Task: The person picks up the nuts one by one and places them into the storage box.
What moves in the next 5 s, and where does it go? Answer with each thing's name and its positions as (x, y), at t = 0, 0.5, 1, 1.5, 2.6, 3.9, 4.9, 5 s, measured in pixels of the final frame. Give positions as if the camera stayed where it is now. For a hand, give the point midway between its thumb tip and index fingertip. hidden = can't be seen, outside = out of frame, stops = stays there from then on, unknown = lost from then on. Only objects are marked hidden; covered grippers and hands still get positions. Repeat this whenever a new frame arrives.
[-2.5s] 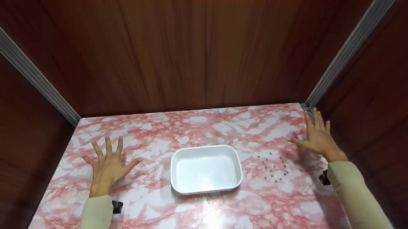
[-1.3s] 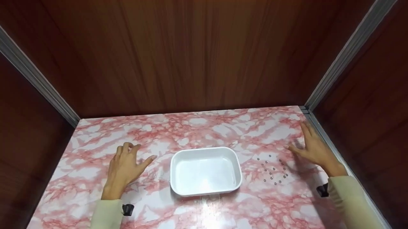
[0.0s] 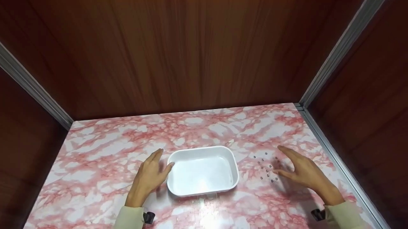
small metal nut: (272, 181) hidden hidden hidden hidden hidden (237, 166) (234, 165)
left hand: (171, 154) (174, 156) (176, 159) stops
right hand: (280, 156) (277, 167) (272, 178) (274, 181) (275, 182) (266, 173) (241, 164) (238, 163)

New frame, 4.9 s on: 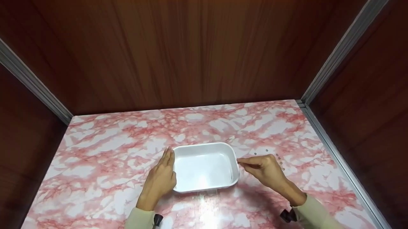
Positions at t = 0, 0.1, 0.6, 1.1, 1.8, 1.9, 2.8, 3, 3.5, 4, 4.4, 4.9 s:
small metal nut: (238, 163) (235, 162) (221, 156) (208, 157) (199, 154) (198, 155) (192, 157) stops
right hand: (242, 161) (239, 160) (224, 153) (212, 155) (202, 152) (201, 153) (202, 157) (204, 156) (214, 149) (235, 146) (254, 150) (263, 163)

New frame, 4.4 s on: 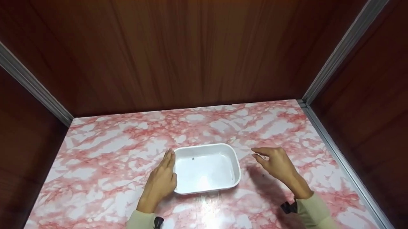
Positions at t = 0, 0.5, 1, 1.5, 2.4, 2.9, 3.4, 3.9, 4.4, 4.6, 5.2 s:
small metal nut: (263, 176) hidden hidden hidden hidden hidden hidden hidden (247, 166) (243, 163) (229, 160)
right hand: (256, 151) (264, 164) (263, 176) (265, 178) (267, 180) (267, 179) (263, 175) (259, 170) (251, 165) (246, 162) (234, 158)

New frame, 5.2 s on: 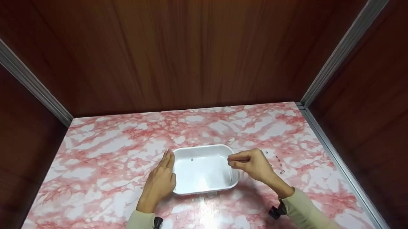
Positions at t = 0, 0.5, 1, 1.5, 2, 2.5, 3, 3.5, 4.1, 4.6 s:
small metal nut: (228, 160) (218, 162) (209, 160) (199, 157) (195, 156) (189, 161) stops
right hand: (232, 159) (222, 159) (213, 156) (204, 154) (199, 154) (200, 153) (205, 152) (216, 152) (244, 156) (266, 164)

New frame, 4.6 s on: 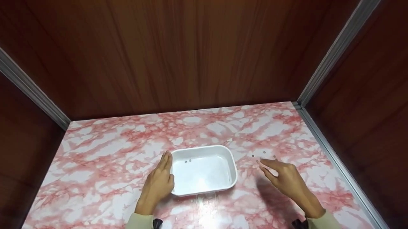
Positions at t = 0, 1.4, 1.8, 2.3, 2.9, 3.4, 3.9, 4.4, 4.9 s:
small metal nut: hidden hidden hidden hidden hidden hidden (257, 163) (247, 161) (237, 160)
right hand: (264, 163) (281, 179) (282, 183) (282, 183) (278, 176) (269, 169) (261, 163) (250, 158) (241, 155)

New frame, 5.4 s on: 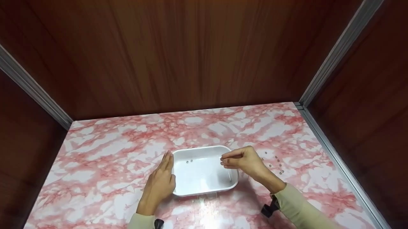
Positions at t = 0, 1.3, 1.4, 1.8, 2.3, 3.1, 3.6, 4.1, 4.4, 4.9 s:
small metal nut: (221, 160) (198, 154) (197, 155) (197, 156) (193, 162) stops
right hand: (226, 157) (202, 151) (201, 151) (201, 153) (204, 155) (222, 148) (245, 149) (261, 162) (269, 164) (271, 175)

